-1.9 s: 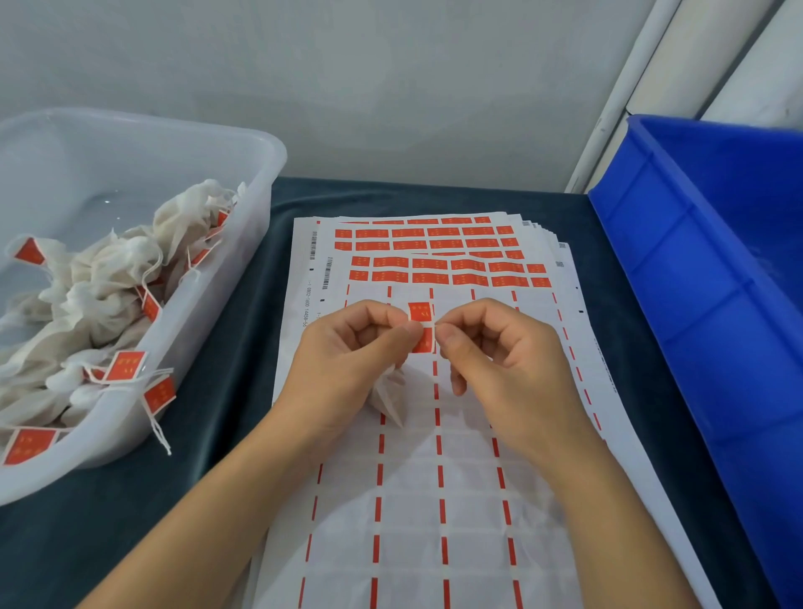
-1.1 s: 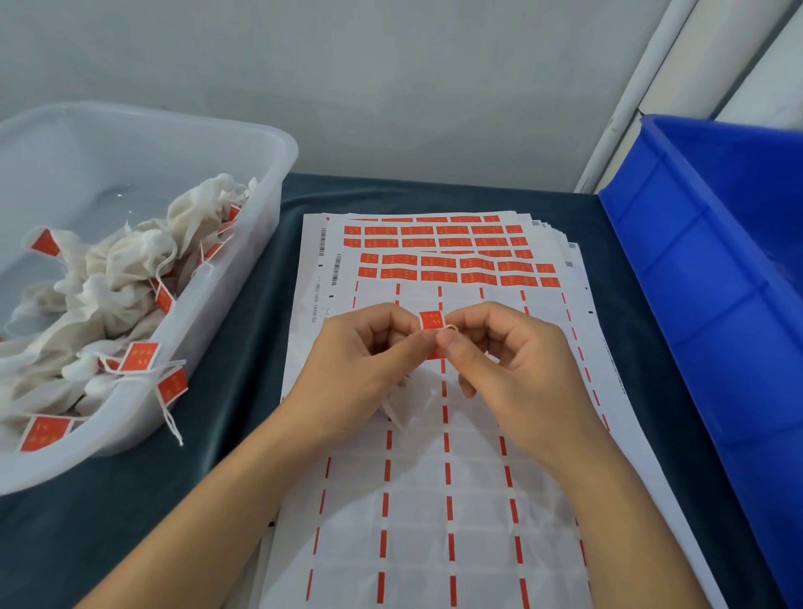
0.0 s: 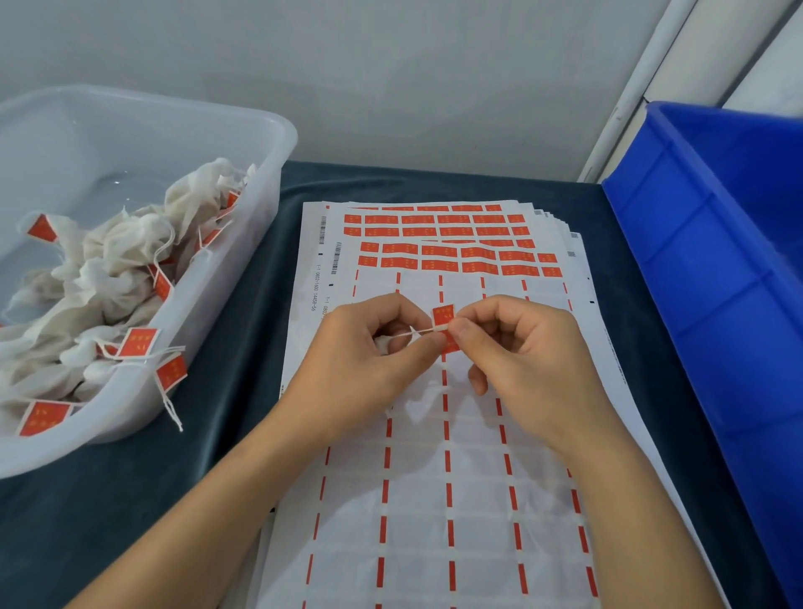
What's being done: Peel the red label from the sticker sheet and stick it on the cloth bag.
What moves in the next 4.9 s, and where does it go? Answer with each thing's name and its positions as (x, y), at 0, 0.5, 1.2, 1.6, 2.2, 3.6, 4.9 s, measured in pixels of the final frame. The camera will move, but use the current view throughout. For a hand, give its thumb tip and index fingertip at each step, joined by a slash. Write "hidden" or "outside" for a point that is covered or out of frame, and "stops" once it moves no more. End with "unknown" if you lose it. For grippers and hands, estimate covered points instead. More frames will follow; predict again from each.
left hand: (447, 328)/(436, 337) (433, 319)/(434, 334) (444, 327)/(418, 329) (447, 331)/(450, 316) (438, 324)/(443, 323) (434, 321)/(439, 334) (433, 328)/(437, 340)
right hand: (455, 321)/(450, 327) (454, 316)/(447, 324) (452, 326)/(448, 335) (453, 325)/(448, 334) (458, 305)/(453, 309) (458, 309)/(451, 316) (446, 327)/(438, 333)

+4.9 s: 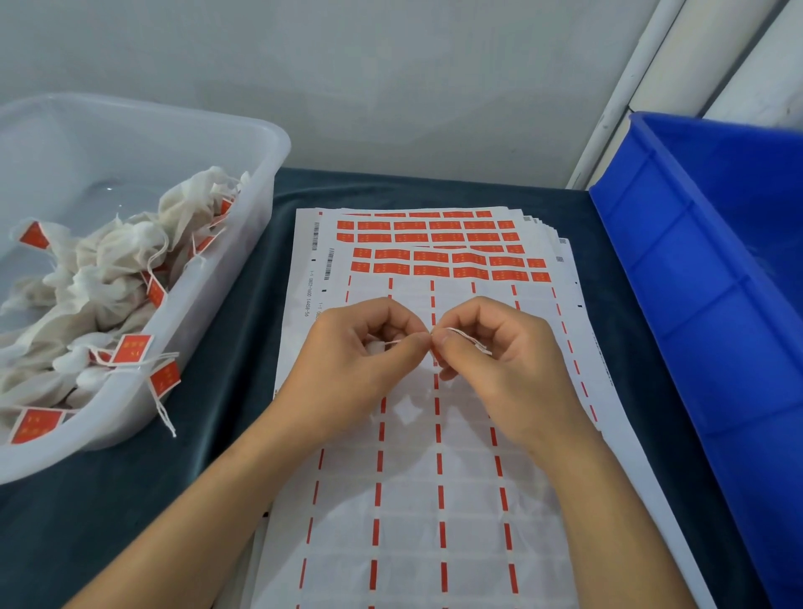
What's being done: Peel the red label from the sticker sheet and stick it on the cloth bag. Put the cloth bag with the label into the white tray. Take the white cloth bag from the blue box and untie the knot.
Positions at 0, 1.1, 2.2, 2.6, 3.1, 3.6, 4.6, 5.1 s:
white cloth drawstring bag: (378, 347) (286, 302) hidden hidden hidden hidden hidden hidden
red label: (430, 342) (314, 337) hidden hidden hidden hidden hidden hidden
white cloth drawstring bag: hidden hidden hidden hidden hidden outside (494, 331) (428, 366)
left hand: (424, 332)/(429, 344) (307, 287)/(299, 269) (243, 287)/(275, 281) (455, 369)/(467, 376) (594, 429)/(598, 367) (770, 512)/(787, 457) (522, 298)/(514, 281) (439, 327)/(450, 354)
right hand: (437, 331)/(429, 337) (296, 325)/(303, 303) (288, 252)/(272, 265) (466, 381)/(446, 374) (716, 255)/(699, 289) outside (496, 257)/(486, 271) (421, 259)/(409, 276)

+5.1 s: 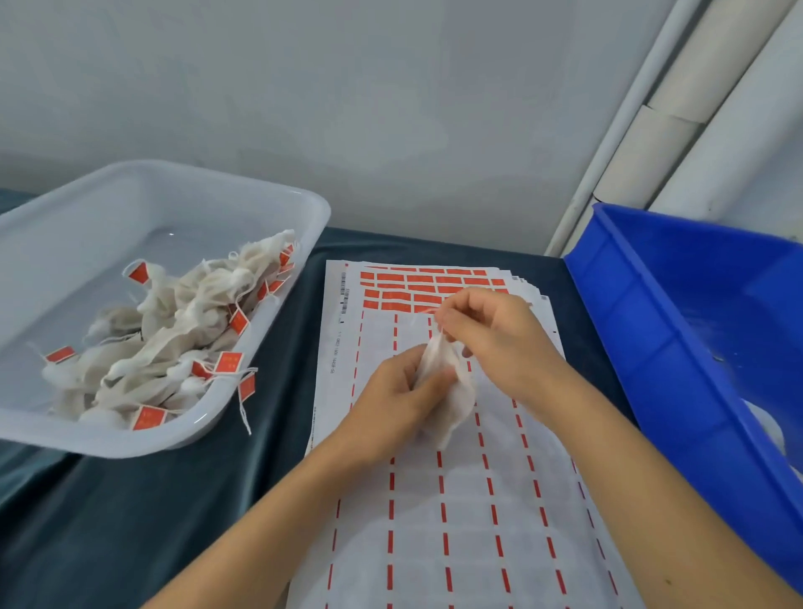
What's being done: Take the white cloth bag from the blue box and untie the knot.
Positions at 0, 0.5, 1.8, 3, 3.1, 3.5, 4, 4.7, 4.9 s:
white cloth drawstring bag: (445, 387) (446, 388) (443, 395) (435, 378) (431, 374) (435, 383) (435, 381) (424, 364) (421, 366)
left hand: (454, 358)/(462, 379) (445, 355)/(471, 384) (461, 379)/(459, 396) (445, 350)/(470, 374) (442, 342)/(472, 357) (461, 384)/(450, 405) (450, 370)/(453, 378) (436, 355)/(442, 365) (438, 360)/(445, 372)
right hand: (442, 307)/(433, 319) (498, 286)/(485, 296) (531, 312)/(514, 312) (468, 367)/(472, 371) (462, 375)/(464, 379) (449, 363)/(446, 366) (454, 360)/(449, 361) (445, 373)/(443, 362) (446, 366)/(447, 351)

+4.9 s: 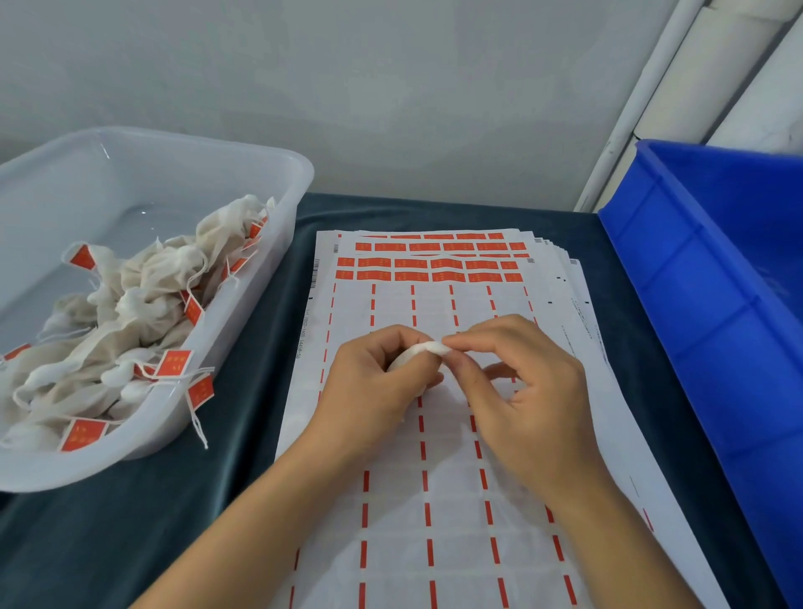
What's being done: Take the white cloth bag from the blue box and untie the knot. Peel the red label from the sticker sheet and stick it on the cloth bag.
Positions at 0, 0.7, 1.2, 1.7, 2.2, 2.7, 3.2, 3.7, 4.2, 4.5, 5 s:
white cloth drawstring bag: (418, 355) (433, 364) (434, 367) (428, 372) (442, 369) (417, 365) (452, 371) (446, 375) (429, 363) stops
left hand: (440, 347)/(448, 361) (454, 352)/(463, 371) (447, 352)/(463, 377) (448, 360)/(455, 391) (442, 356)/(474, 357) (440, 353)/(463, 354) (450, 357)/(480, 359) (463, 362)/(479, 385) (448, 350)/(475, 357) (449, 348)/(475, 359) (453, 352)/(476, 366)
right hand: (448, 357)/(449, 337) (464, 366)/(463, 348) (463, 361)/(463, 356) (458, 370)/(466, 374) (494, 356)/(486, 363) (483, 344)/(467, 345) (503, 352)/(490, 307) (472, 344)/(460, 325) (487, 260)/(512, 267) (481, 261)/(510, 267) (494, 262)/(494, 279)

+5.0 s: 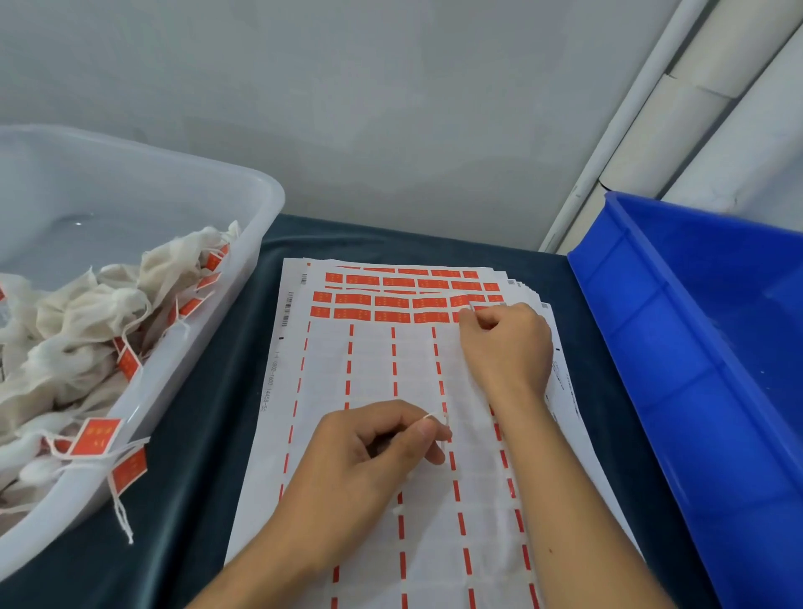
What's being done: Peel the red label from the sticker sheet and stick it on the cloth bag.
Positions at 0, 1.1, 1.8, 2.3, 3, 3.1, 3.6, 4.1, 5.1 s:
right hand: (469, 304)/(469, 320) (470, 311)/(481, 326) (476, 313)/(482, 313) (465, 314)/(473, 314) (460, 315)/(473, 308) (462, 316)/(477, 306) (461, 318)/(472, 307) (463, 313)/(482, 302) (459, 318)/(473, 310)

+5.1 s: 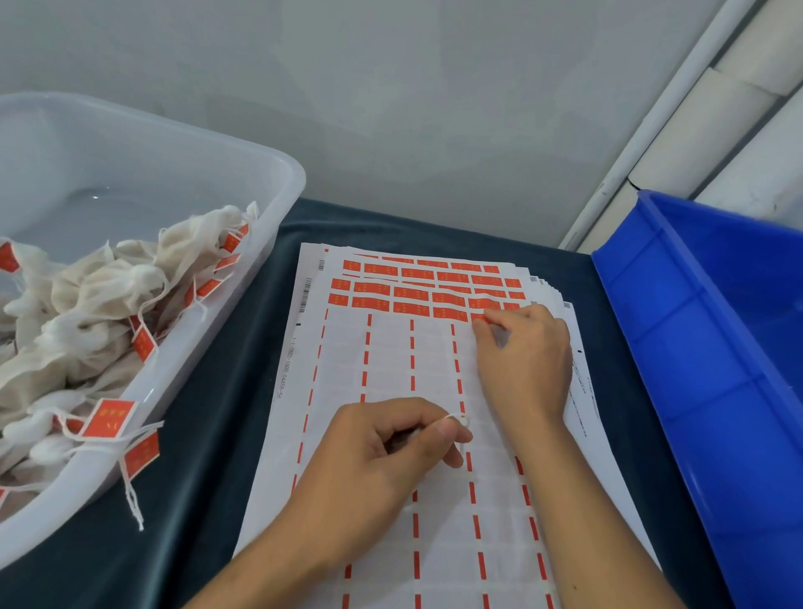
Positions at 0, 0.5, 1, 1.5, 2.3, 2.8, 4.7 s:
sticker sheet with red labels: (415, 458) (411, 444) (412, 430) (413, 428) (415, 431) stops
left hand: (454, 417)/(475, 436) (456, 420)/(483, 424) (468, 428)/(491, 425) (472, 430)/(489, 429) (483, 415)/(491, 427) (478, 404)/(489, 425) (450, 437)/(476, 456)
right hand: (480, 314)/(494, 306) (479, 318)/(500, 305) (485, 319)/(497, 307) (489, 316)/(499, 300) (491, 310)/(502, 299) (488, 305)/(495, 299) (456, 304)/(461, 307)

